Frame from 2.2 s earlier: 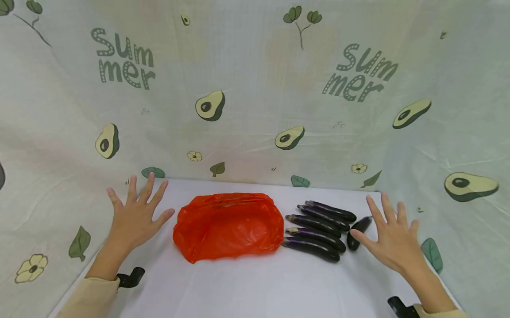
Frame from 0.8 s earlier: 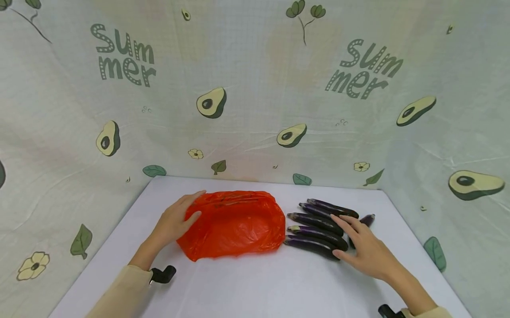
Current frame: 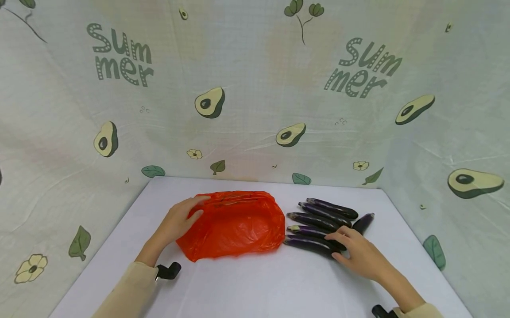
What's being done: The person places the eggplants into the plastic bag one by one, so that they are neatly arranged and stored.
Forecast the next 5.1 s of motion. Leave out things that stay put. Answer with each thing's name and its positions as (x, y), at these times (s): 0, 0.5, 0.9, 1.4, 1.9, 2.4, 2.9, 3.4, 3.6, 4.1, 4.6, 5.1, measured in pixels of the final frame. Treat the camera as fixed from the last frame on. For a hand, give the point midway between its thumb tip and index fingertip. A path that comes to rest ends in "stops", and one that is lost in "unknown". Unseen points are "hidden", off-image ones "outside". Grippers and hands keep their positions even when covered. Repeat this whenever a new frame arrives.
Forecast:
long dark purple eggplant: (314, 246) (313, 246) (313, 246) (311, 247) (312, 249) (312, 248) (323, 230) (306, 224) (295, 223) (279, 224) (268, 219) (263, 213)
right hand: (333, 251) (330, 251) (329, 252) (327, 253) (327, 253) (328, 254) (338, 241) (320, 235) (309, 234) (288, 234) (274, 228) (267, 220)

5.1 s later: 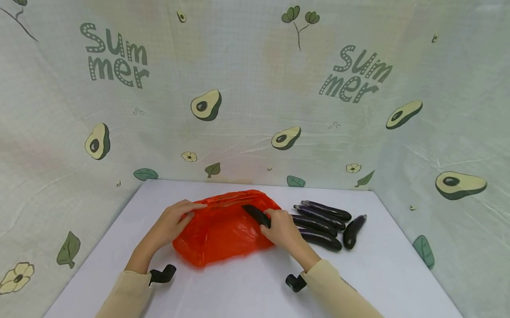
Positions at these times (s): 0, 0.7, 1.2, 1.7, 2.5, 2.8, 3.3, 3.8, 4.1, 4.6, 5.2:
right hand: (263, 223) (264, 224) (263, 220) (262, 218) (280, 219) (301, 222) (325, 232) (329, 240) (328, 243) (331, 245) (330, 248)

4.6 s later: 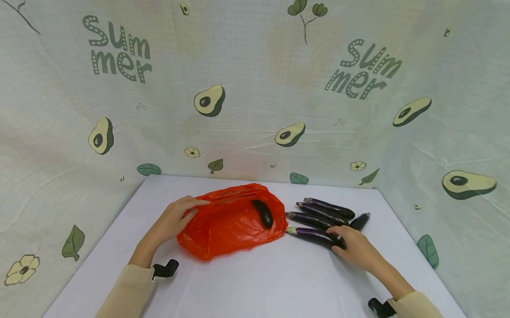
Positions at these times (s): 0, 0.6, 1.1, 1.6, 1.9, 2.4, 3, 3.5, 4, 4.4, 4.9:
purple eggplant with pale green stem: (316, 236) (316, 238) (317, 239) (319, 235) (318, 230) (301, 223) (280, 217) (271, 214) (263, 213) (257, 212) (253, 211)
right hand: (333, 243) (333, 246) (333, 248) (337, 244) (335, 240) (316, 234) (291, 228) (280, 225) (271, 224) (263, 222) (258, 220)

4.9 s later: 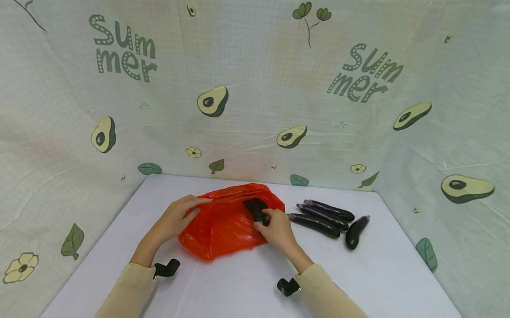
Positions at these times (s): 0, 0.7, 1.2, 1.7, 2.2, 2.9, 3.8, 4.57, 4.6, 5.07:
right hand: (259, 221) (259, 226) (259, 221) (258, 218) (262, 219) (324, 220) (360, 232) (362, 234) stops

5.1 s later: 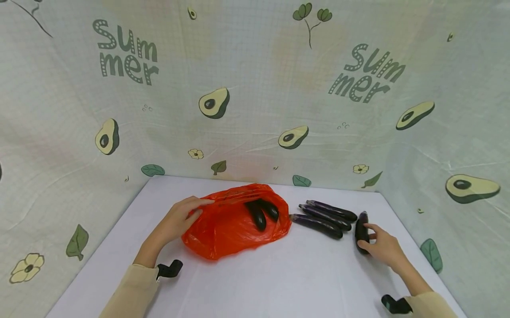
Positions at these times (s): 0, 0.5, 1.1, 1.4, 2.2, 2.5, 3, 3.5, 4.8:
dark purple eggplant: (362, 232) (363, 232) (356, 222) (347, 216) (321, 212) (314, 211) (300, 212) (287, 216) (255, 220)
right hand: (367, 236) (370, 237) (364, 230) (354, 226) (331, 221) (325, 220) (311, 222) (297, 226) (262, 230)

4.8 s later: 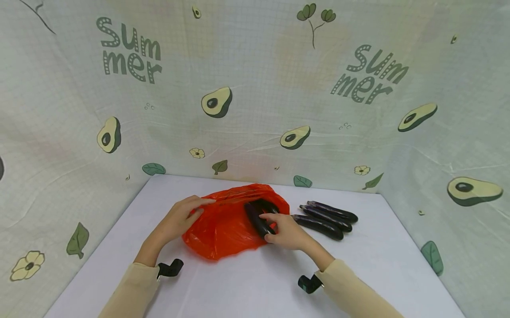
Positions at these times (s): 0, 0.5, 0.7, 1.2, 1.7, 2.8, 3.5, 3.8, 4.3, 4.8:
dark purple eggplant: (257, 220) (251, 220) (251, 220) (249, 220) (247, 219) stops
right hand: (263, 230) (258, 231) (258, 233) (255, 233) (254, 232) (264, 223) (329, 226) (331, 230) (334, 234) (337, 240)

